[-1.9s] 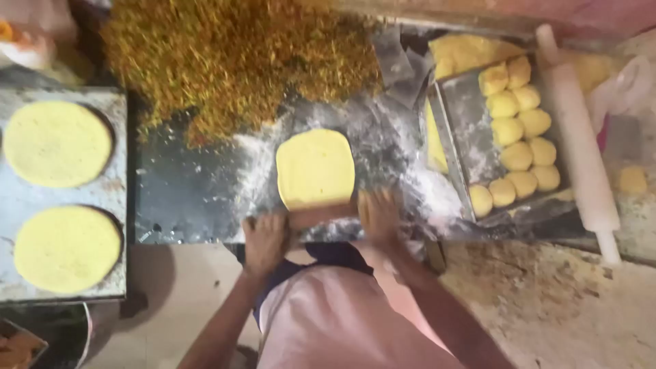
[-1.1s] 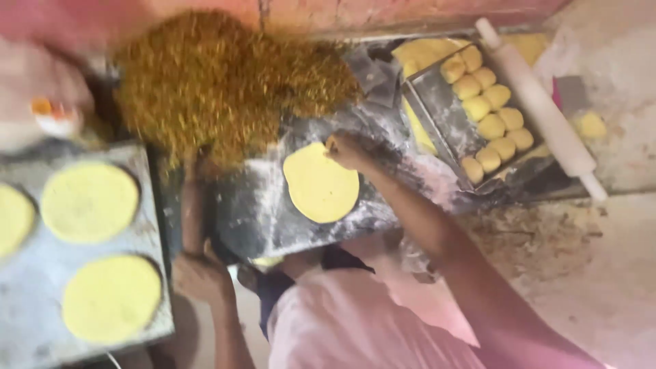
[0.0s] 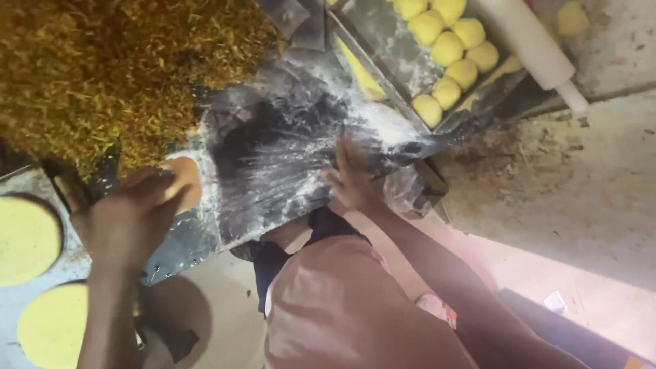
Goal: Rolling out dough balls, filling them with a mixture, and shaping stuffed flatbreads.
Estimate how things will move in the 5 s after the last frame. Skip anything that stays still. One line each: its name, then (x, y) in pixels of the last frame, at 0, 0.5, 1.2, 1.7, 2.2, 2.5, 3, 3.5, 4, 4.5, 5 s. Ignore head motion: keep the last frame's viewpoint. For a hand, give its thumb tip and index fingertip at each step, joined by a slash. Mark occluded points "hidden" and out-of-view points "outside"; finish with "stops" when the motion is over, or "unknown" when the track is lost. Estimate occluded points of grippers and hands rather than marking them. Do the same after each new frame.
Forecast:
yellow dough round: (178, 184) (268, 173) (273, 181) (273, 181) (273, 181) (273, 181) (273, 181) (271, 179) (267, 179) (264, 180) (263, 176)
handful of shredded vegetable filling: hidden hidden hidden hidden (189, 100) (248, 138) (269, 183) (264, 176) (259, 179) (258, 183) hidden
left hand: (185, 190)/(173, 177) (232, 218)/(247, 203) (139, 138)/(98, 149) (98, 134)/(93, 117) (116, 187)/(101, 168) (183, 200)/(185, 171) (231, 178)/(228, 160) (239, 192)/(234, 190) (222, 189)/(223, 183) (247, 174)/(248, 167) (253, 176)/(251, 166)
right hand: (323, 174)/(340, 140) (311, 190)/(304, 180) (198, 48)/(210, 47) (175, 119)/(127, 99) (182, 114)/(168, 90) (239, 156)/(237, 138) (257, 201)/(246, 180) (285, 161)/(295, 146) (297, 164)/(296, 158) (261, 175)/(258, 167) (272, 157)/(250, 153)

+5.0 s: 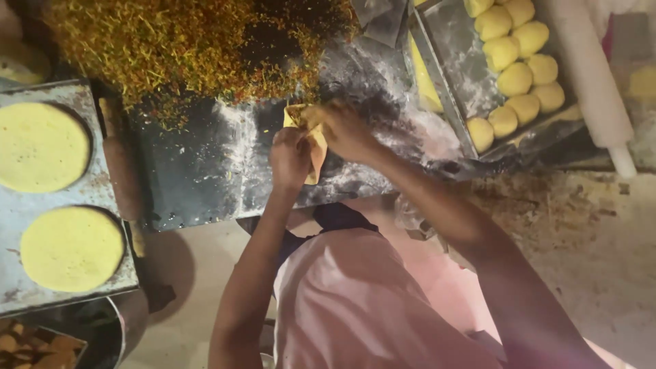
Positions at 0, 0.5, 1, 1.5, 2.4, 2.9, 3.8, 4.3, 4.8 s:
yellow dough round: (308, 144) (312, 141) (310, 144) (308, 160) (300, 152) (305, 151) (305, 166) (301, 168) (296, 169)
handful of shredded vegetable filling: hidden hidden hidden (300, 169) (291, 162) (299, 163) (319, 163) hidden hidden
left hand: (304, 141)/(305, 130) (299, 137)/(301, 131) (291, 130)/(292, 125) (300, 132)/(299, 111) (294, 123)/(297, 118) (301, 135)/(304, 127) (295, 181)/(282, 148) (299, 175)/(303, 148) (294, 174)/(300, 154)
right hand: (328, 126)/(306, 116) (303, 116)/(304, 119) (325, 118)/(300, 127) (325, 141)/(307, 138) (314, 133)/(305, 131) (302, 142)/(307, 134) (324, 150)/(312, 138) (318, 174)/(304, 161) (313, 177)/(300, 161)

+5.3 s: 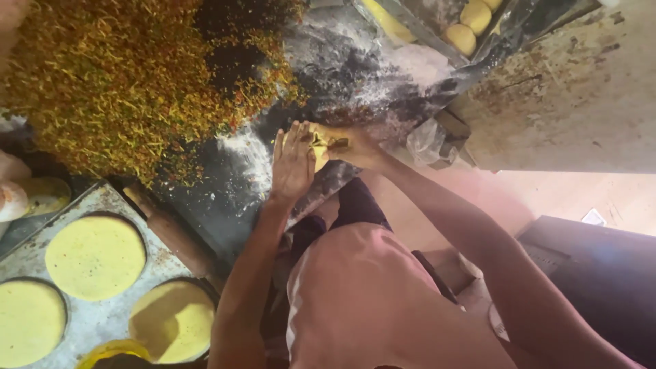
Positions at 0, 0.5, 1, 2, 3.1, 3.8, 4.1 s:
yellow dough round: (313, 147) (307, 144) (307, 152) (308, 147) (235, 180) (351, 103) (354, 103)
left hand: (311, 150)/(309, 126) (309, 149)/(290, 121) (303, 171)/(266, 149) (284, 172)/(266, 157) (216, 187)/(234, 168) (322, 99)/(334, 85) (307, 112)/(322, 98)
right hand: (325, 149)/(320, 128) (312, 154)/(305, 136) (306, 161)/(304, 146) (310, 134)/(313, 126) (391, 94)/(399, 64) (358, 105)/(362, 71) (358, 60)/outside

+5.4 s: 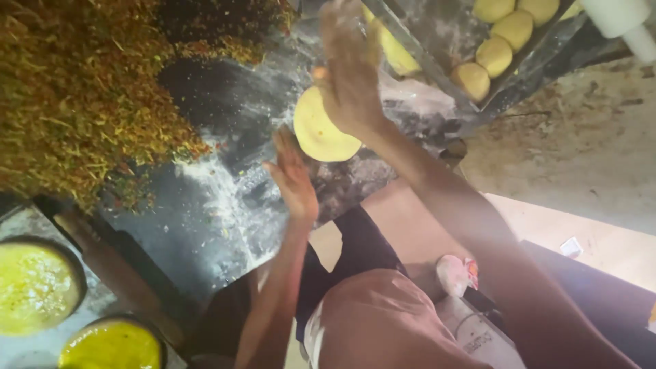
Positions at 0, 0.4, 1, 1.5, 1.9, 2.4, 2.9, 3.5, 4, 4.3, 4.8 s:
yellow dough round: (328, 124) (318, 123) (337, 139) (332, 133) (335, 135) (334, 136) (334, 133) (332, 124) (323, 135) (322, 133) (326, 137)
left hand: (265, 162)/(277, 126) (271, 144)/(278, 117) (266, 135)/(288, 109) (283, 173)/(289, 141) (279, 147)/(292, 116) (275, 174)/(282, 142) (335, 184)/(332, 161) (312, 182)/(314, 170) (253, 134)/(268, 123) (293, 188)/(285, 160) (277, 191)/(274, 154)
right hand: (313, 69)/(328, 16) (335, 116)/(337, 89) (357, 121)/(372, 83) (339, 75)/(337, 50) (316, 113)/(332, 72) (276, 118)/(276, 80) (320, 97)/(332, 60) (275, 85)/(268, 52) (327, 78)/(330, 39) (328, 85)/(319, 55) (306, 99)/(309, 49)

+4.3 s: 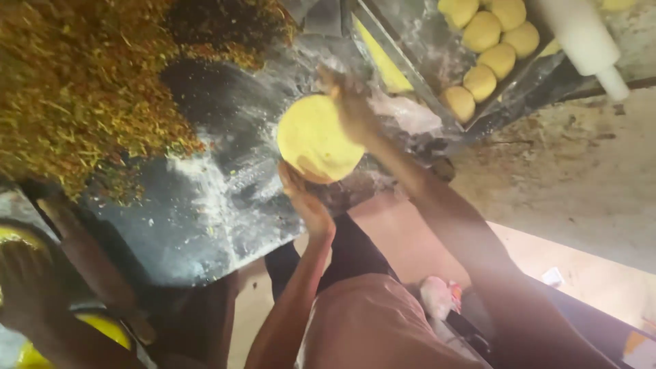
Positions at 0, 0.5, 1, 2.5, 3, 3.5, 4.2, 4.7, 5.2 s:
yellow dough round: (321, 138) (325, 142) (331, 134) (314, 127) (321, 139) (326, 139) (252, 269) outside outside
left hand: (288, 190)/(281, 162) (272, 191)/(272, 155) (280, 198)/(286, 168) unknown
right hand: (331, 94)/(324, 65) (308, 104)/(315, 58) (281, 141)/(275, 107) (249, 93)/(239, 55) (284, 133)/(283, 98) (338, 122)/(345, 96) (195, 304)/(174, 288) outside (181, 280)/(157, 255)

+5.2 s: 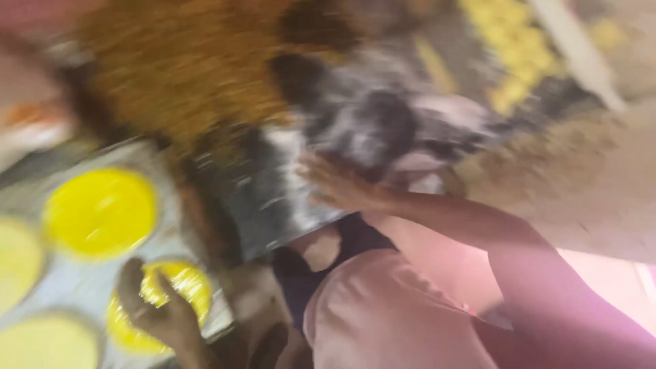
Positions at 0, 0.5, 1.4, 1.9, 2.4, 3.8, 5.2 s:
brown wooden rolling pin: (205, 228) (205, 228) (205, 228) (205, 228) (212, 241) (392, 183) (394, 163)
yellow dough ball: (502, 101) (502, 101) (502, 101) (533, 132) (429, 146) (419, 182) (392, 176)
left hand: (183, 272)/(161, 260) (415, 170)/(409, 146) (333, 161)/(313, 144) (335, 159)/(311, 143) (283, 196)/(251, 186) (408, 189)/(412, 175) (394, 135)/(372, 120)
right hand: (309, 202)/(295, 175) (470, 179)/(487, 151) (423, 161)/(428, 127) (539, 133)/(541, 121) (446, 156)/(452, 147) (461, 145)/(462, 128) (454, 121)/(452, 114)

